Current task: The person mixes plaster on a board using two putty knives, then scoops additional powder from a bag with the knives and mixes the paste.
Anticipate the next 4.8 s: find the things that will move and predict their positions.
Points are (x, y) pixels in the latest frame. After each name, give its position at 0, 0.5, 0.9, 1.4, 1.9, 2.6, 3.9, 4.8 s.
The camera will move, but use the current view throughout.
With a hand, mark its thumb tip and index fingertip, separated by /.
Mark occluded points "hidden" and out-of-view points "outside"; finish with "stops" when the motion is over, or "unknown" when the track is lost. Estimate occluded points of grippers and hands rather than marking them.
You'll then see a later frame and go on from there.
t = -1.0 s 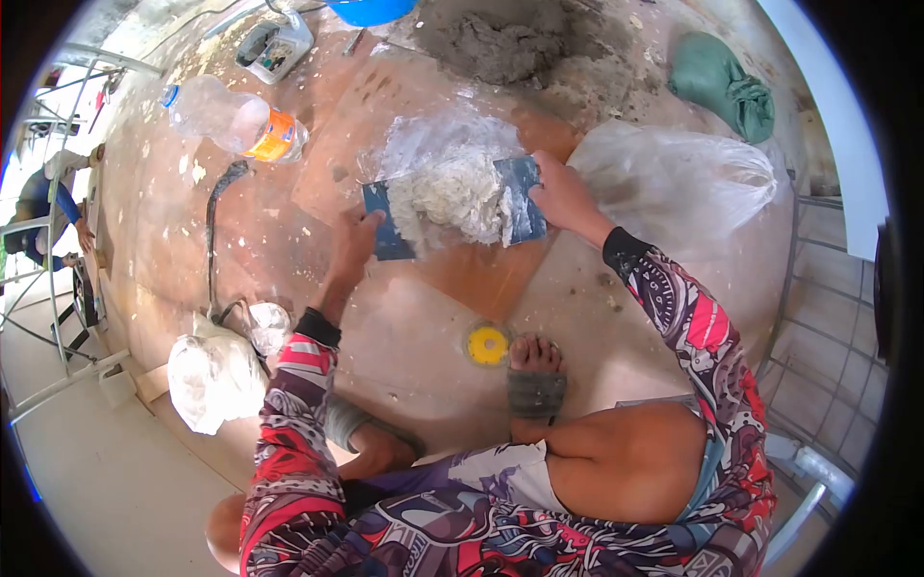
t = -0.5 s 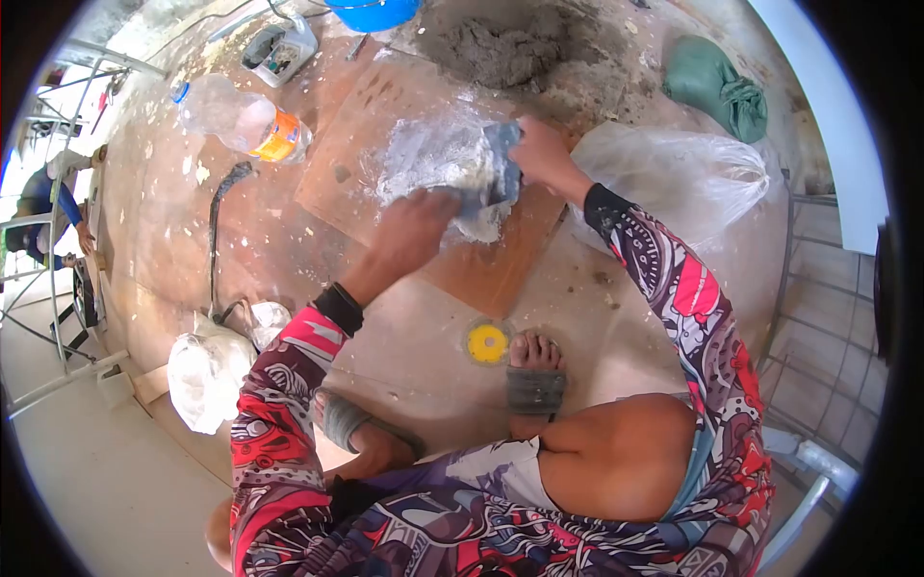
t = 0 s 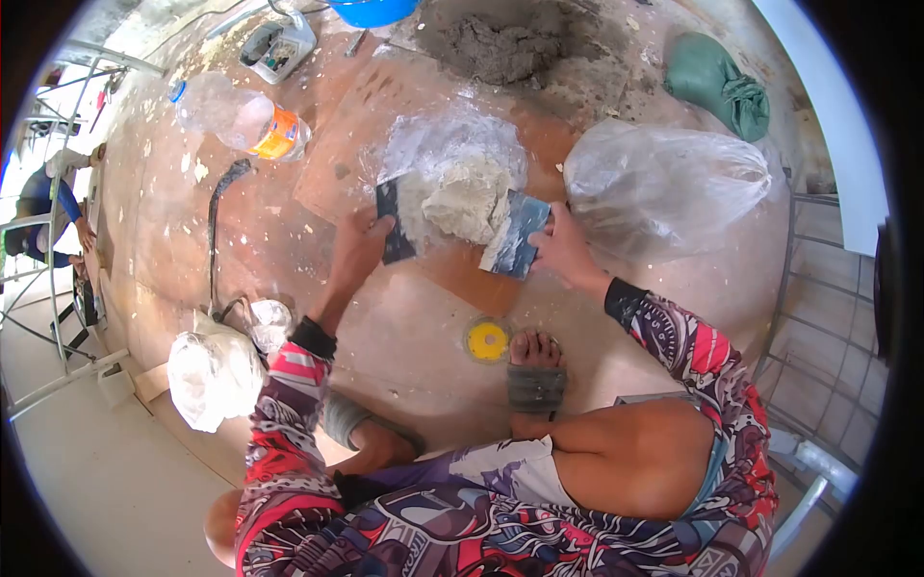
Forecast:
blue putty knife: (397, 221) (428, 177) (442, 216) (415, 157) (449, 199) (421, 211) (425, 253) (445, 225)
blue putty knife: (515, 235) (492, 158) (517, 171) (526, 200) (522, 197) (491, 187) (509, 224) (525, 199)
lump of white plaster: (462, 201) (459, 171) (468, 181) (469, 189) (480, 186) (457, 199) (462, 200) (466, 179)
left hand: (389, 223)/(395, 227) (426, 178)/(426, 179) (421, 234)/(438, 214) (401, 163)/(403, 166) (422, 209)/(450, 205) (415, 204)/(414, 216) (411, 242)/(421, 249) (439, 247)/(455, 234)
right hand: (531, 237)/(538, 216) (501, 151)/(506, 135) (530, 163)/(532, 146) (537, 196)/(543, 177) (532, 192)/(535, 176) (501, 175)/(499, 152) (522, 224)/(519, 197) (534, 199)/(537, 181)

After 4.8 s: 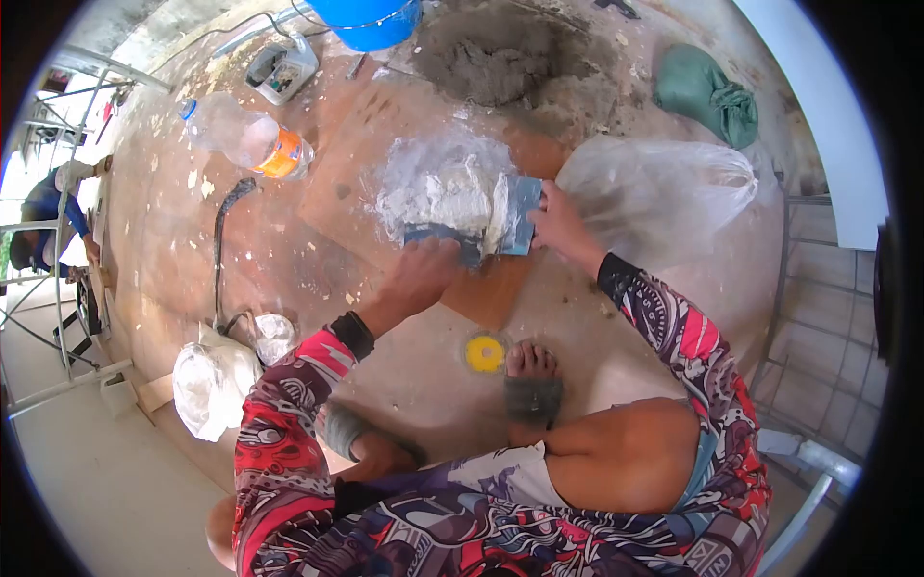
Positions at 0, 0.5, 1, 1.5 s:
blue putty knife: (442, 241) (408, 180) (460, 199) (483, 193)
lump of white plaster: (461, 198) (459, 199) (484, 208) (487, 216)
left hand: (436, 262)/(451, 249) (404, 169)/(398, 175) (442, 204)/(458, 203) (470, 201)/(488, 204)
right hand: (526, 215)/(528, 198) (523, 212)/(523, 189) (544, 218)/(552, 198) (544, 222)/(551, 208)

